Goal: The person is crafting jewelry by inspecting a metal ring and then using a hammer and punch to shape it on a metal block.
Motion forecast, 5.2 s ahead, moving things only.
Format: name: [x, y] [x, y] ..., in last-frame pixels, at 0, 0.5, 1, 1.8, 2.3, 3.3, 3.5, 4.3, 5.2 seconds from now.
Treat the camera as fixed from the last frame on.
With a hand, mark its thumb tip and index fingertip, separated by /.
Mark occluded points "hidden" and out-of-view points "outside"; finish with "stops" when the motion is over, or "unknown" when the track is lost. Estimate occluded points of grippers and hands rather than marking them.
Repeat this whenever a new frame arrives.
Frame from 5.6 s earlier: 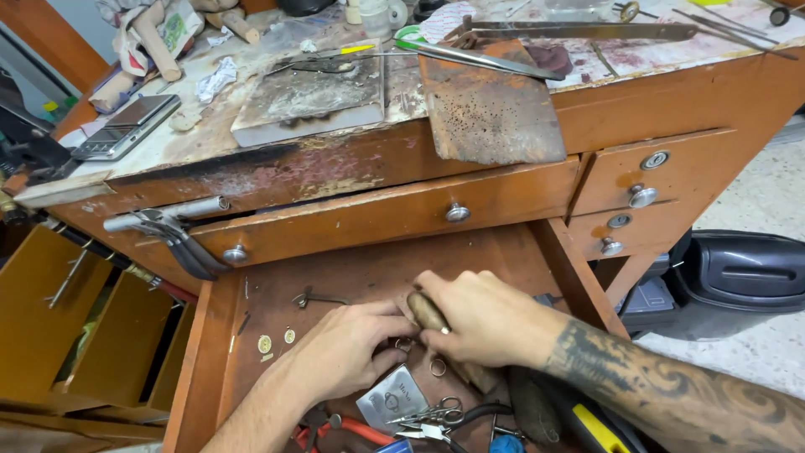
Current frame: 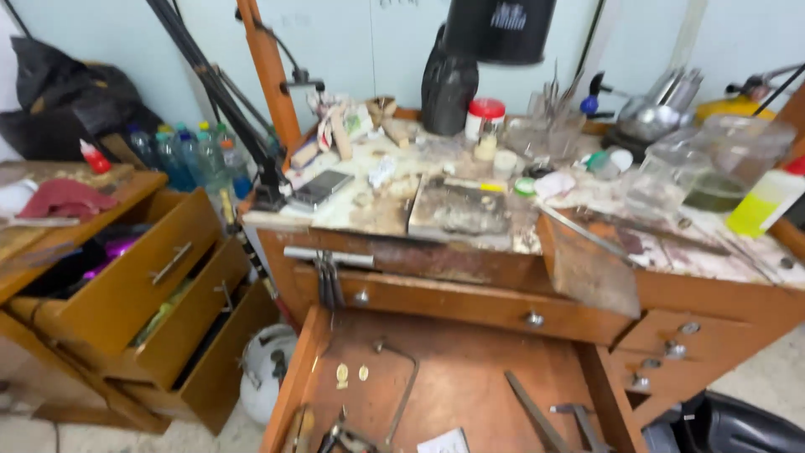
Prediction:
wide gold ring: hidden hidden hidden [547, 360] [551, 388] outside outside outside outside
thin gold ring: hidden hidden hidden [534, 356] [540, 385] outside outside outside outside

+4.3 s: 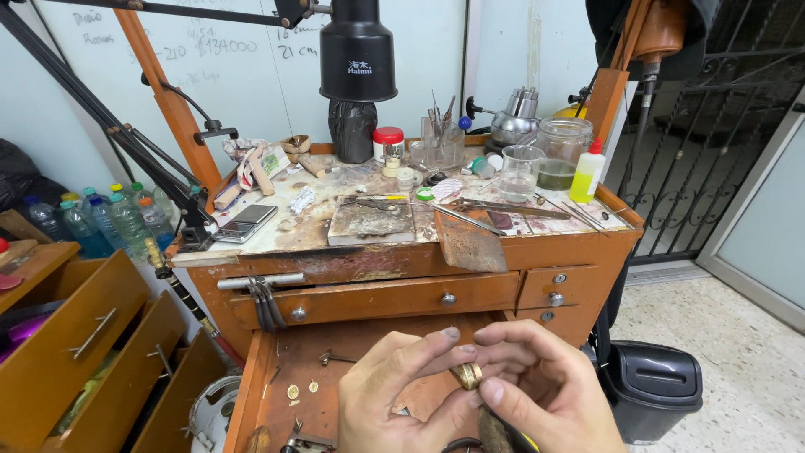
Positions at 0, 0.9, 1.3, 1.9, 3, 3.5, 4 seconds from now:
wide gold ring: [473, 375] [477, 376] [476, 376] [515, 366] [463, 219] hidden hidden
thin gold ring: [463, 376] [461, 378] [460, 377] [446, 324] hidden hidden hidden
left hand: [484, 387]/[454, 335] [479, 390]/[454, 346] [475, 389]/[451, 345] [465, 340]/[452, 314] unknown
right hand: [483, 387]/[479, 338] [483, 395]/[492, 337] [480, 395]/[495, 338] [517, 386]/[524, 334] [471, 213]/[456, 213] [464, 243]/[454, 235] [222, 449]/outside

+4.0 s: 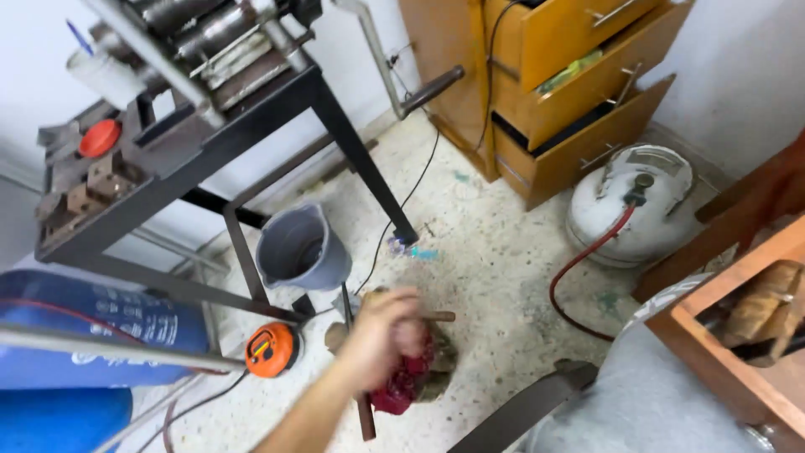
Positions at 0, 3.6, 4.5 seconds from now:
thin gold ring: hidden outside [388, 388]
small ball-peen hammer with black handle: hidden [353, 402] [377, 358]
dark red cloth: [402, 377] [675, 326] hidden
left hand: [404, 327]/[417, 329] outside [374, 394]/[369, 370]
right hand: [685, 238]/[657, 220] outside [396, 357]/[396, 346]

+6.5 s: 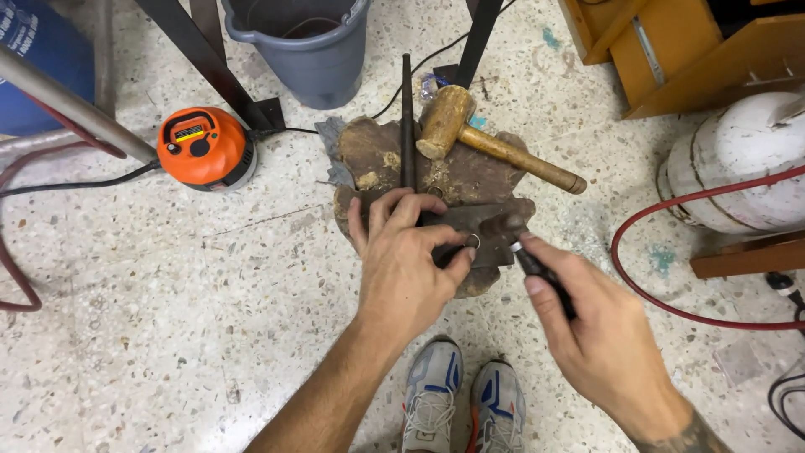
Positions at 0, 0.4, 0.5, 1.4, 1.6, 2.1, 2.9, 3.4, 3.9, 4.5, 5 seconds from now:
small ball-peen hammer with black handle: [523, 255] [537, 247] [540, 248] [516, 256] [534, 251] [531, 252] [541, 244] [513, 258] [527, 252] [527, 248] [533, 246]
left hand: [471, 255]/[466, 245] [463, 257]/[465, 233] [464, 258]/[464, 225] [474, 252]/[469, 240] [472, 255]/[468, 229] [474, 252]/[466, 242] [479, 249]/[467, 234] [476, 249]/[469, 240] [469, 244]/[466, 222] [475, 243]/[465, 236] [466, 242]/[466, 230]
right hand: [526, 286]/[521, 238] [539, 280]/[537, 231] [543, 280]/[541, 232] [527, 282]/[526, 235] [538, 281]/[537, 233] [526, 285]/[526, 239] [541, 279]/[545, 230] [526, 284]/[524, 241] [530, 282]/[529, 235] [528, 276]/[525, 237] [535, 277]/[535, 234]

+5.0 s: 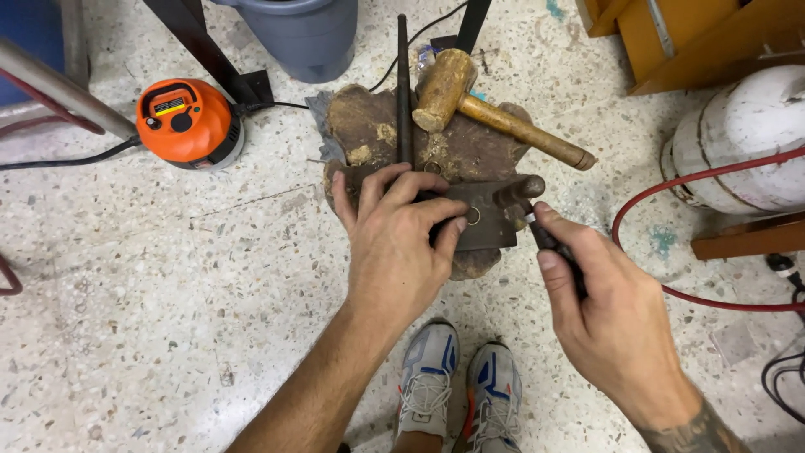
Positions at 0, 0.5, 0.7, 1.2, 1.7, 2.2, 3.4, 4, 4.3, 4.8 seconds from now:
small ball-peen hammer with black handle: [538, 228] [542, 226] [530, 227] [528, 224] [549, 222] [531, 228] [535, 241] [532, 235] [510, 242] [516, 242]
left hand: [463, 223]/[464, 210] [480, 224]/[467, 210] [477, 224]/[468, 210] [473, 226]/[472, 208] [482, 229]/[468, 208] [478, 228]/[470, 211] [457, 226]/[459, 196] [466, 230]/[463, 207] stops
right hand: [538, 260]/[538, 214] [539, 261]/[540, 217] [534, 260]/[533, 216] [533, 256]/[529, 210] [547, 260]/[553, 215] [532, 262]/[530, 220] [540, 274]/[539, 222] [531, 267]/[529, 220] [523, 270]/[522, 221] [526, 273]/[524, 230]

